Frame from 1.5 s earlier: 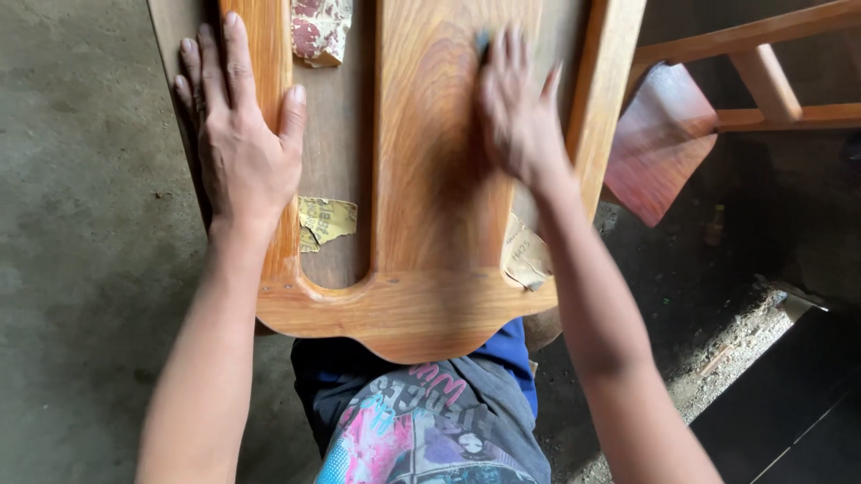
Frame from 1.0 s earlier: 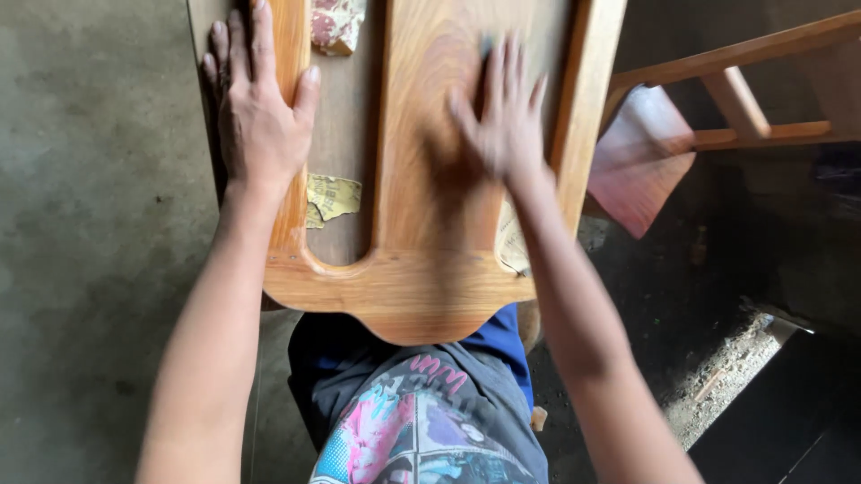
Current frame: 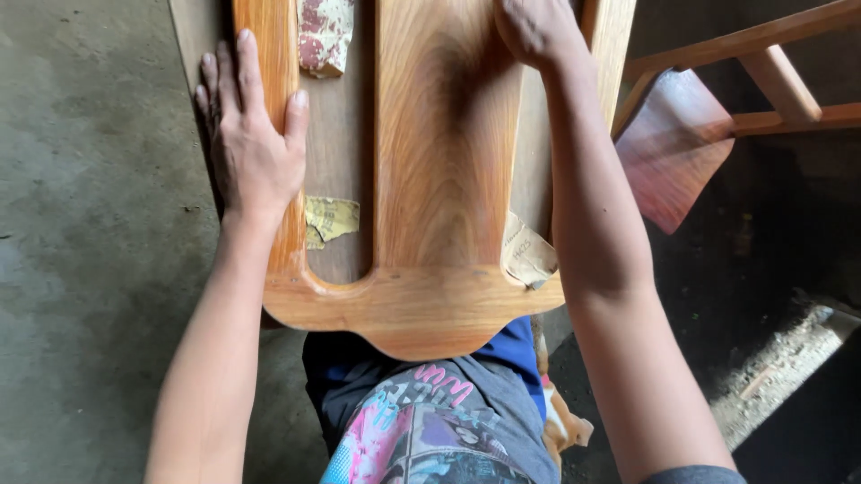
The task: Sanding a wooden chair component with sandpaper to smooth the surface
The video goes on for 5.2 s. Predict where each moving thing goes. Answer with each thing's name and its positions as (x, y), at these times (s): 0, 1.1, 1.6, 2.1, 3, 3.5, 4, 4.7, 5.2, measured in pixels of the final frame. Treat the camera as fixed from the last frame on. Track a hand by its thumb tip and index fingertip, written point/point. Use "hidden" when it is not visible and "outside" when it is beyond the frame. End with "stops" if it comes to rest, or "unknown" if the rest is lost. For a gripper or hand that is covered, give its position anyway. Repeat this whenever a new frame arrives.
small dark gray sandpaper: hidden (488, 317) (430, 215) (424, 150) (412, 21) (414, 83) (407, 182) (439, 49) (453, 188)
left hand: (300, 97)/(244, 39) (483, 333)/(485, 301) (429, 247)/(431, 213) outside (409, 61)/(410, 29) (410, 108)/(399, 78) (411, 210)/(409, 183) (396, 101)/(427, 43) (427, 227)/(452, 184)
right hand: (513, 20)/(505, 19) (503, 315)/(502, 294) (570, 100)/(630, 43) (570, 97)/(635, 36) (576, 86)/(617, 38) (580, 93)/(630, 41) (576, 97)/(618, 52) (597, 81)/(649, 41) (605, 90)/(641, 59)

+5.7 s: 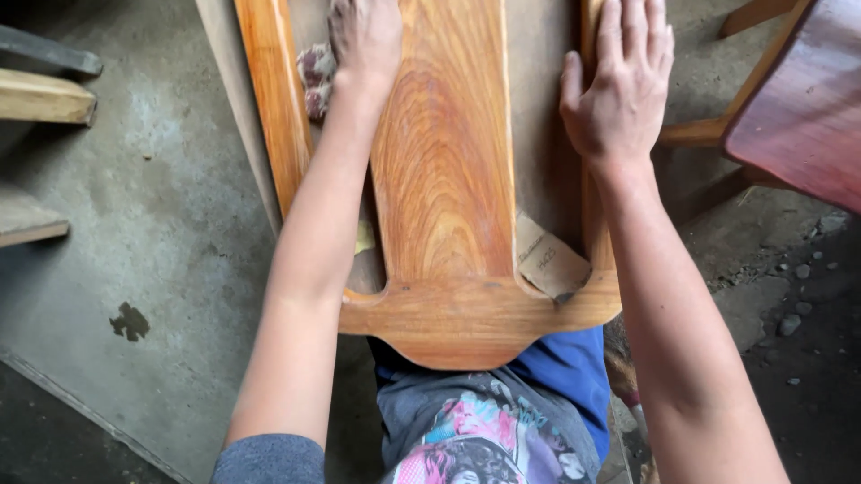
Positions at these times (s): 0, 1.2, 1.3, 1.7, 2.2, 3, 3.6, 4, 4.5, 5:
small dark gray sandpaper: hidden (379, 266) (374, 229) (270, 152) (317, 178) (325, 288) (308, 252) (296, 227) (258, 65) outside
right hand: (571, 58)/(611, 1) (565, 71)/(594, 30) (565, 69)/(595, 35) (572, 73)/(599, 46) (572, 61)/(603, 6) (575, 73)/(598, 18) (573, 59)/outside (580, 67)/(612, 3) (579, 54)/outside (576, 57)/outside

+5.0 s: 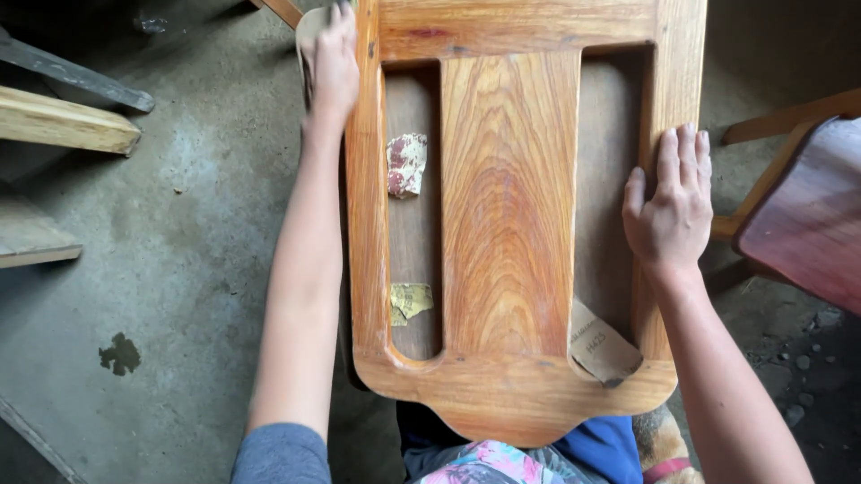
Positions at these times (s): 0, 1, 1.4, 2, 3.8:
small dark gray sandpaper: (342, 7) (369, 85) (379, 115) (381, 193) hidden
left hand: (347, 33)/(353, 31) (357, 31)/outside (363, 156)/(377, 114) (371, 238)/(383, 193) (370, 97)/(372, 103)
right hand: (642, 171)/(672, 130) (648, 162)/(675, 122) (655, 175)/(685, 136) (657, 172)/(686, 134) (669, 170)/(692, 131)

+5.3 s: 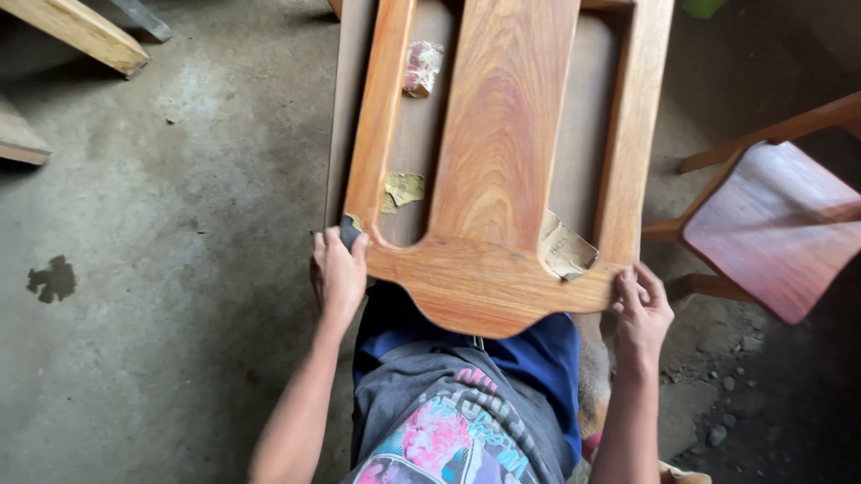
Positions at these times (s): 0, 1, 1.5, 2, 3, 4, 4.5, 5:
wooden chair backrest: (502, 108) (538, 122) (549, 129) (544, 119) (550, 126) (541, 131) (542, 143) (542, 143)
small dark gray sandpaper: (350, 231) (342, 250) (369, 137) (394, 31) (401, 33) hidden hidden (300, 285)
red and white worn sandpaper: (421, 69) (454, 79) (434, 227) (431, 110) hidden hidden (461, 218) (396, 220)
left hand: (365, 238)/(343, 236) (345, 250)/(338, 249) (406, 37)/(400, 34) (401, 29)/(400, 36) (404, 33)/(400, 38) (392, 42)/(395, 43) (357, 93)/(358, 98) (303, 281)/(303, 286)
right hand: (627, 274)/(638, 270) (458, 92)/(467, 92) (432, 229)/(439, 209) (439, 105)/(437, 94) (435, 56)/(443, 61) (429, 75)/(433, 77) (437, 225)/(430, 214) (391, 218)/(368, 205)

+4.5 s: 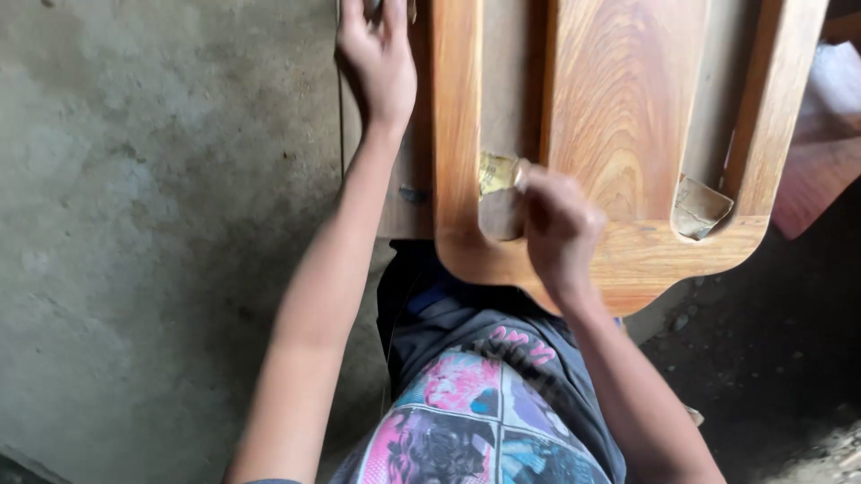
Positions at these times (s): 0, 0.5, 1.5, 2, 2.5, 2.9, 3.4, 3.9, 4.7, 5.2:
wooden chair backrest: (626, 60) (626, 60) (626, 60) (626, 60) (626, 60) (626, 60) (621, 42) (613, 64) (602, 91) (634, 39)
small dark gray sandpaper: hidden (327, 265) (512, 277) (515, 273) (469, 244) (483, 278) (470, 300) (498, 315) (478, 299) (478, 287)
red and white worn sandpaper: (521, 175) (432, 177) (531, 246) (578, 314) (768, 91) (727, 109) stops
torn yellow-backed gray sandpaper: (496, 173) (496, 173) (496, 173) (496, 173) (496, 173) (496, 173) (496, 173) (496, 173) (402, 231) (389, 173)
left hand: outside/(392, 3) (324, 260)/(324, 263) (534, 283)/(527, 283) (544, 281)/(543, 283) (489, 260)/(486, 255) (491, 289)/(470, 280) (449, 257)/(445, 262) (431, 269)/(447, 265) (394, 253)/(405, 246) (377, 188)/(372, 184)
right hand: (509, 198)/(504, 187) (450, 192)/(419, 175) (553, 236)/(540, 256) (602, 306)/(600, 328) (742, 164)/(798, 136) (501, 301)/(503, 262) (464, 309)/(471, 300) (502, 308)/(496, 308) (480, 309)/(476, 298) (487, 296)/(482, 285)

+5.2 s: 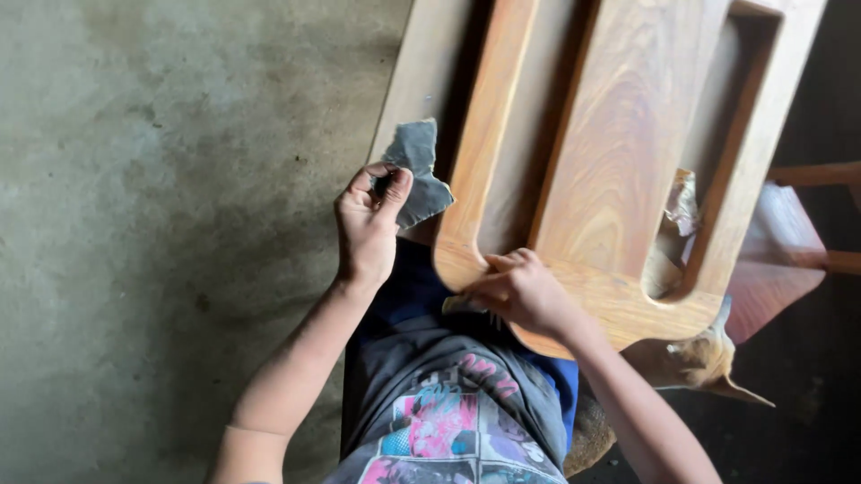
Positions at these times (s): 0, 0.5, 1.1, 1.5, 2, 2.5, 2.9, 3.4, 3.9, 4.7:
small dark gray sandpaper: (460, 305) (680, 196) (698, 176) (698, 176) (698, 176) (622, 247) (548, 251) (560, 226) (505, 264) (543, 282)
torn yellow-backed gray sandpaper: (414, 172) (542, 177) (629, 223) (675, 259) (640, 233) (594, 229) (534, 243) (552, 220) (508, 250) (541, 282)
left hand: (404, 177)/(400, 174) (557, 177)/(546, 185) (620, 232)/(571, 175) (730, 276)/(727, 225) (646, 217)/(645, 217) (589, 207)/(579, 223) (532, 227)/(514, 239) (513, 241)/(503, 216) (501, 255)/(503, 270) (542, 293)/(536, 274)
right hand: (472, 306)/(469, 296) (707, 200)/(701, 204) (645, 239)/(645, 240) (693, 266)/(698, 257) (763, 203)/(762, 206) (652, 246)/(652, 248) (566, 257)/(570, 253) (568, 245)/(573, 243) (559, 289)/(558, 273) (559, 263)/(582, 249)

